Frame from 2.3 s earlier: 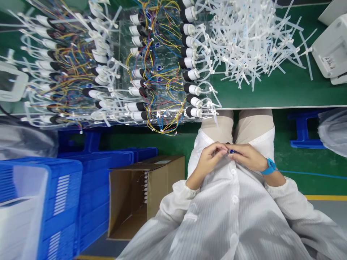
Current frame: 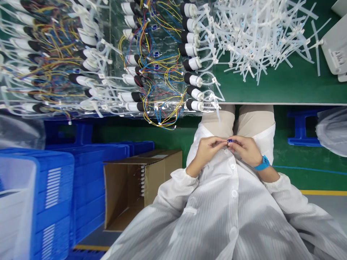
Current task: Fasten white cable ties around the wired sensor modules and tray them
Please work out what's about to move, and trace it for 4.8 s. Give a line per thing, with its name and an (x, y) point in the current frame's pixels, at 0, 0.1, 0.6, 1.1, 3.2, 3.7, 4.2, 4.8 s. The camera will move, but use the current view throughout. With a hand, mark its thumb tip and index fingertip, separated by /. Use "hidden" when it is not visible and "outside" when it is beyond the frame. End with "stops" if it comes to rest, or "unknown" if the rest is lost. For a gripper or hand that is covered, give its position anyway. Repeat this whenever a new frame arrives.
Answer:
wired black-and-white sensor module with white loop: (229, 142) (229, 142) (230, 138) (230, 140) (227, 159) (223, 160) (250, 142) (285, 100)
left hand: (228, 142)/(227, 142) (228, 142)/(228, 142) (225, 140)/(226, 135) (233, 156)/(232, 135) (232, 166)/(223, 163) (227, 159)/(229, 154) (186, 113)/(195, 106) (134, 66)/(144, 52)
right hand: (229, 143)/(225, 143) (229, 143)/(225, 143) (231, 138)/(228, 137) (231, 139)/(228, 138) (245, 159)/(214, 159) (223, 169)/(212, 152) (252, 138)/(240, 131) (280, 98)/(271, 93)

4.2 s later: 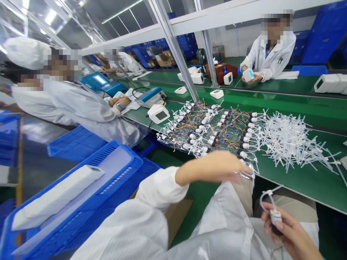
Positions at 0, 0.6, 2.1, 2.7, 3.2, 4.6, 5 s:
wired black-and-white sensor module with white loop: (277, 220) (312, 193) stops
wired black-and-white sensor module with blue valve: (215, 134) hidden hidden (220, 135) (221, 134) (214, 121) (212, 118)
left hand: (239, 176)/(244, 174) (214, 138)/(220, 133) (222, 131)/(223, 133) (217, 138)/(222, 138) (219, 138)/(222, 137) (216, 117)/(219, 119) (213, 112)/(217, 115)
right hand: (278, 215)/(268, 204) (305, 190)/(298, 181) stops

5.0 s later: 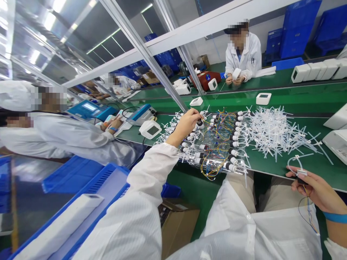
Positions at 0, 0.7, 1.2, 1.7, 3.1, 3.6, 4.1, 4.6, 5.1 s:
wired black-and-white sensor module with blue valve: (200, 123) (208, 133) (206, 134) hidden (208, 133) (210, 134) (208, 128) (203, 122) (202, 119)
left hand: (198, 118)/(203, 120) (206, 130)/(212, 131) (209, 130)/(211, 130) unknown

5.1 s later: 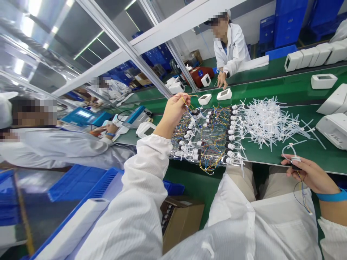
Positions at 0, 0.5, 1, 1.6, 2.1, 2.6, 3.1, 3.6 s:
wired black-and-white sensor module with white loop: (296, 162) (297, 171) (343, 191) (328, 175) (284, 165) (205, 126) (204, 131) (205, 134)
wired black-and-white sensor module with blue valve: (194, 116) (244, 123) (309, 138) (300, 137) (294, 138) stops
left hand: (190, 94)/(187, 98) (241, 95)/(239, 103) (321, 123)/(327, 127) (292, 136)/(296, 122) (254, 195)/(262, 190) (237, 189)/(242, 186) stops
right hand: (289, 160)/(283, 156) (293, 169)/(286, 164) (341, 186)/(331, 178) (320, 171)/(318, 163) (267, 163)/(271, 161) (204, 132)/(205, 131) (203, 136)/(201, 133) (203, 135)/(201, 133)

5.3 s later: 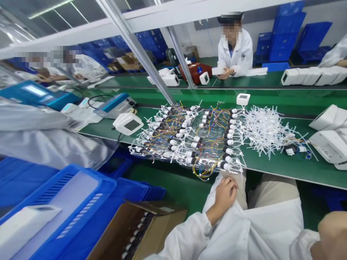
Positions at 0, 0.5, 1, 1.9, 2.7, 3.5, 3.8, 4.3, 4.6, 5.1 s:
wired black-and-white sensor module with blue valve: (293, 150) (293, 150) (289, 150) (296, 153) (286, 157) (290, 157) (287, 157) (286, 156) (286, 156) (290, 156)
left hand: (233, 189)/(238, 190) (233, 186)/(238, 188) (238, 185)/(241, 188) (257, 194)/(262, 199) (280, 159)/(284, 153) (281, 157)/(284, 157) (281, 155)/(282, 157) (280, 154)/(280, 156) (280, 155)/(280, 156) (281, 159)/(289, 158)

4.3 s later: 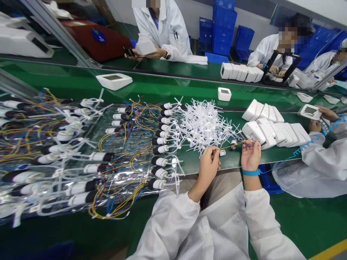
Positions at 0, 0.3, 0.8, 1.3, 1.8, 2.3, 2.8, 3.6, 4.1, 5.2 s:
wired black-and-white sensor module with blue valve: (224, 152) (224, 151) (227, 151) (227, 153) (228, 150) (227, 150) (224, 152) (216, 154) (214, 154) (219, 155)
left hand: (219, 151)/(220, 152) (219, 151)/(220, 152) (220, 155)/(227, 152) (221, 152)/(227, 149) (224, 153)/(227, 150) (221, 151)/(227, 146) (231, 157)/(227, 145) (222, 154)/(223, 150) (221, 153)/(221, 147) (226, 157)/(227, 152)
right hand: (257, 141)/(254, 143) (254, 142)/(252, 143) (247, 142)/(246, 144) (249, 143)/(247, 144) (251, 137)/(249, 139) (253, 133)/(252, 137) (240, 134)/(239, 138) (244, 130)/(245, 134) (241, 130)/(242, 135) (236, 131)/(239, 134)

